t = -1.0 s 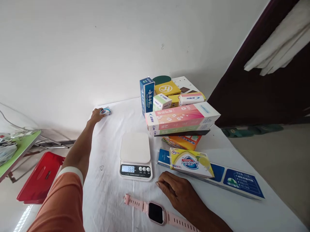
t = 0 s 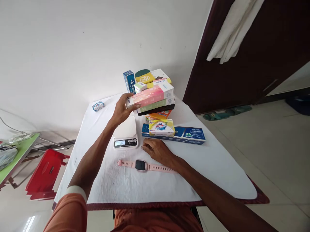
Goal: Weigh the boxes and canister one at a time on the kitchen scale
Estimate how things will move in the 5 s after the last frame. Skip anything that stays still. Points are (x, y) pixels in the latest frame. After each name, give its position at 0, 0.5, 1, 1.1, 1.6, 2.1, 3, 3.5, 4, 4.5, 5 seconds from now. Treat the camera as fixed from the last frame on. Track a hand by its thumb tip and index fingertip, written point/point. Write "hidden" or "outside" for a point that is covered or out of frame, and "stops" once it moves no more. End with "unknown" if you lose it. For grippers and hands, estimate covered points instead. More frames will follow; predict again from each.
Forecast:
pink toothpaste box: (150, 95) (115, 126) (122, 127) (121, 127) (122, 127) (122, 127) (100, 113) (98, 115) stops
light green toothpaste box: (154, 105) (154, 105) (154, 105) (154, 105) (154, 105) (154, 105) (154, 105) (154, 105) (148, 104) (110, 129) (123, 125)
left hand: (140, 103)/(134, 96) (107, 135)/(103, 126) (116, 135)/(112, 124) (111, 134)/(106, 121) (89, 128)/(85, 121) (118, 135)/(112, 125) (97, 119)/(92, 115) (132, 108)/(125, 97) (140, 111)/(134, 103) (103, 136)/(100, 128) (116, 135)/(112, 122)

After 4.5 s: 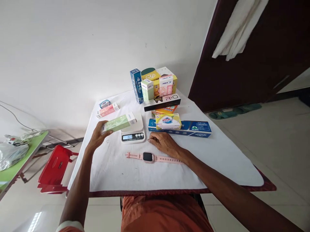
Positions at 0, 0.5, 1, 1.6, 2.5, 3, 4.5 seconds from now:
light green toothpaste box: (119, 123) (130, 121) (130, 120) (131, 120) (106, 104) stops
black and white RiO box: (162, 102) (162, 102) (162, 102) (162, 102) (162, 102) (162, 102) (132, 120)
left hand: (112, 130)/(108, 123) (124, 129)/(119, 118) (108, 122)/(108, 118) (128, 125)/(122, 115) (106, 108)/(105, 105) (132, 101)/(129, 95) (126, 126)/(123, 122)

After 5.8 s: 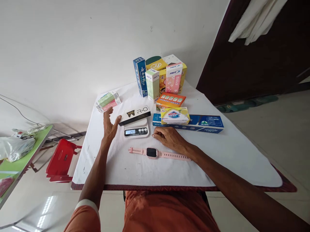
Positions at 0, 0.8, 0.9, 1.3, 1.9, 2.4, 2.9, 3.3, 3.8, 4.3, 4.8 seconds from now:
black and white RiO box: (134, 115) (113, 112) (112, 111) (111, 108) stops
yellow soap box: (175, 115) (175, 115) (175, 115) (175, 115) (175, 114) (132, 114) (130, 118) (130, 118) (130, 118) (122, 117) (107, 106)
left hand: (120, 116)/(113, 107) (109, 117)/(107, 112) (109, 117)/(106, 113) (111, 111)/(105, 105) (179, 124)/(173, 109) (135, 119)/(129, 111) (129, 121)/(124, 112) (123, 119)/(121, 113) (133, 123)/(126, 112) (124, 120)/(119, 112) (110, 109)/(106, 104)
right hand: (153, 135)/(157, 138) (153, 135)/(158, 139) (153, 135)/(157, 139) (153, 135)/(157, 138) (153, 134)/(152, 136) (153, 135)/(156, 138) (153, 137)/(156, 140) (151, 163)/(151, 152) (145, 157)/(148, 150) (145, 139)/(149, 142) (146, 140)/(152, 144)

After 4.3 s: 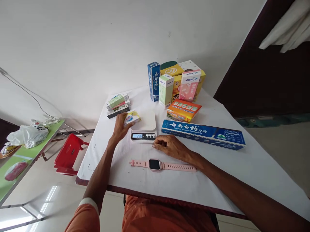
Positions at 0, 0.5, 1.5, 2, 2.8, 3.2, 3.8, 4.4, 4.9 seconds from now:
yellow soap box: (131, 119) (117, 106) stops
long blue toothpaste box: (202, 133) (202, 133) (203, 130) (200, 114) (143, 120) (140, 121) (140, 121) (142, 121) (119, 112)
left hand: (133, 122)/(128, 114) (119, 110)/(116, 105) (183, 136)/(187, 125) (174, 123)/(174, 111) (135, 126)/(132, 115) (105, 120)/(107, 116) (119, 122)/(117, 116) (139, 126)/(136, 116) (118, 119)/(113, 112)
right hand: (152, 144)/(156, 148) (153, 146)/(159, 150) (152, 145)/(157, 147) (153, 145)/(159, 147) (155, 142)/(161, 145) (157, 140)/(163, 145) stops

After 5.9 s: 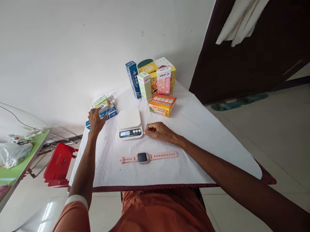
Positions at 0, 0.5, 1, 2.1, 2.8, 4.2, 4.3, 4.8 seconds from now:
orange box: (162, 105) (166, 102) (175, 106) (127, 117) (127, 117) (99, 124) (97, 127) (97, 124)
left hand: (107, 115)/(103, 109) (179, 108)/(160, 96) (179, 112)/(164, 95) (119, 113)/(110, 108) (103, 126)/(102, 123) (103, 131)/(99, 117) (101, 134)/(97, 121) (100, 132)/(97, 118)
right hand: (143, 133)/(148, 136) (146, 133)/(150, 135) (147, 132)/(151, 133) (147, 123)/(153, 130) (149, 123)/(159, 128) (149, 124)/(156, 129) stops

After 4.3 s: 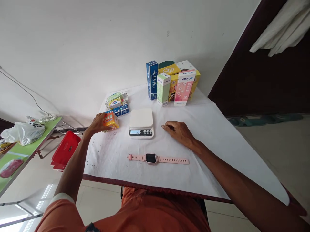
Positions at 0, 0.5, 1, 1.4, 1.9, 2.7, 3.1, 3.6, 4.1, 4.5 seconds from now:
light green toothpaste box: (163, 89) (163, 89) (163, 89) (164, 86) (150, 85) (143, 115) (140, 116) (140, 116) (139, 113) (115, 99)
left hand: (111, 128)/(109, 115) (110, 126)/(109, 113) (164, 93)/(155, 88) (166, 94)/(161, 90) (147, 99)/(145, 86) (139, 116)/(137, 104) (115, 119)/(112, 113) (120, 119)/(117, 113) (136, 120)/(136, 110) (113, 108)/(114, 99)

